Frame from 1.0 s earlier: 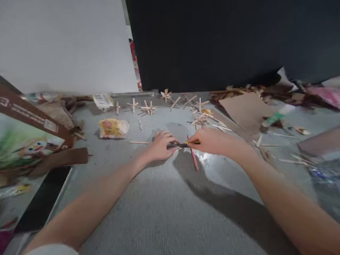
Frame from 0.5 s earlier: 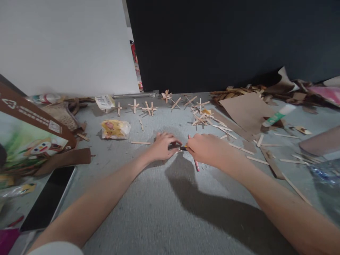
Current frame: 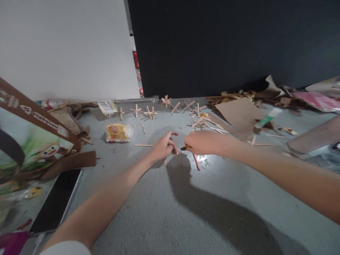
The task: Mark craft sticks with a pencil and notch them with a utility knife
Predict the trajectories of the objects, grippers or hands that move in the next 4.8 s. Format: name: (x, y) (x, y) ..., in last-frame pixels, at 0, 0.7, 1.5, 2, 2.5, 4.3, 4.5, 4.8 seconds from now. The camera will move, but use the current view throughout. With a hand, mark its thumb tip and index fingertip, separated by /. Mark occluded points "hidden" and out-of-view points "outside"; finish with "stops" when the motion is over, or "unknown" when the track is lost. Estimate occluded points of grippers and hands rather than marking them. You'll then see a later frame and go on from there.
yellow and black utility knife: (186, 148) (187, 151) (194, 151) (191, 153) (193, 154) (194, 150) stops
left hand: (170, 150)/(179, 136) (169, 149)/(176, 144) (169, 147)/(176, 143) (182, 159)/(188, 147) (182, 159)/(187, 147) (170, 144)/(176, 133) (168, 143)/(172, 131) (166, 142)/(171, 130)
right hand: (190, 148)/(195, 152) (191, 157)/(198, 157) (191, 160)/(200, 159) (190, 155)/(197, 164) (187, 157)/(194, 162) (193, 149)/(192, 149) (190, 152)/(190, 151) (181, 152)/(186, 148)

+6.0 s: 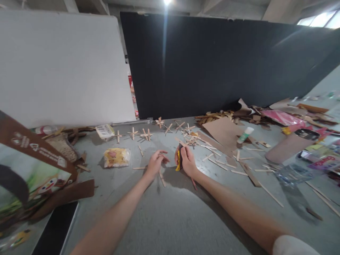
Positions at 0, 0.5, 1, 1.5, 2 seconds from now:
yellow and black utility knife: (178, 159) (182, 163) (181, 166) (181, 166) (175, 160)
wooden craft stick: (181, 142) (180, 145) (166, 152) stops
left hand: (164, 157)/(166, 154) (165, 157)/(168, 155) (164, 154)/(165, 153) (162, 153)/(164, 153) (157, 151)/(159, 151)
right hand: (181, 147)/(179, 153) (180, 148)/(178, 157) (172, 152)/(174, 159) (173, 151)/(174, 159) (170, 158)/(171, 155)

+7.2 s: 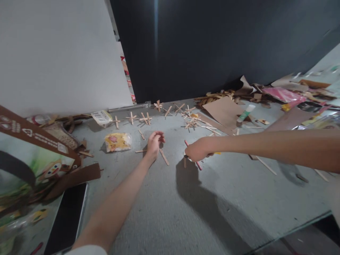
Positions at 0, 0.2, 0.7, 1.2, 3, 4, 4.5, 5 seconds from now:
yellow and black utility knife: (197, 156) (197, 155) (199, 153) (201, 156) (190, 158) (196, 155) (204, 158) (201, 153)

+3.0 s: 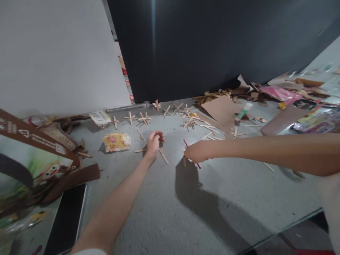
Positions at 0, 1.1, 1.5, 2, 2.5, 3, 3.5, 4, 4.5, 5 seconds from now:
yellow and black utility knife: (189, 157) (196, 154) (203, 157) (200, 152) (188, 155) (198, 153) (189, 155) (185, 151) stops
left hand: (159, 137)/(161, 135) (159, 137)/(161, 134) (160, 136)/(161, 134) (159, 137)/(161, 135) (159, 137)/(161, 134) (159, 138)/(161, 135) (159, 138)/(161, 134) (160, 138)/(162, 135) (160, 138)/(162, 135) (167, 142)/(171, 140)
right hand: (197, 161)/(198, 163) (187, 166)/(189, 164) (194, 166)/(200, 166) (193, 160)/(200, 161) (195, 161)/(194, 162) (195, 158)/(203, 162) (195, 158)/(199, 162) (188, 157)/(184, 147) (191, 149)/(186, 149) (192, 148)/(190, 150)

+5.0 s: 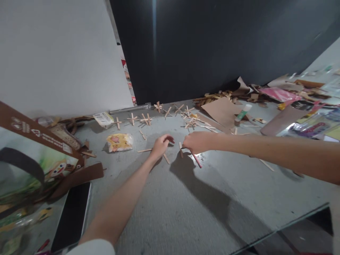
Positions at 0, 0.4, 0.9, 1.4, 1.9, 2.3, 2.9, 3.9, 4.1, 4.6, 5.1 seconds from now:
yellow and black utility knife: (186, 148) (184, 145) (185, 146) (183, 145) (185, 145) (188, 140) (190, 135) (190, 137) (190, 137) (186, 143) (187, 143)
wooden craft stick: (181, 150) (181, 149) (181, 149) (181, 150) (182, 149) (182, 149) (182, 149) (183, 145) (184, 147) (164, 135) (173, 134)
left hand: (168, 142)/(173, 140) (172, 146)/(179, 145) (171, 145)/(178, 145) (171, 145)/(178, 145) (171, 144)/(177, 144) (165, 138)/(169, 134) (170, 139)/(173, 138) (181, 149)/(177, 149) (180, 148)/(178, 150) (169, 137)/(165, 137) (177, 138)/(172, 139)
right hand: (193, 148)/(191, 149) (191, 146)/(189, 147) (192, 146)/(191, 148) (190, 147)/(186, 148) (191, 146)/(190, 148) (188, 141)/(182, 142) (188, 136)/(182, 134) (189, 138)/(182, 135) (189, 138)/(182, 135) (185, 145)/(180, 141) (187, 146)/(179, 139)

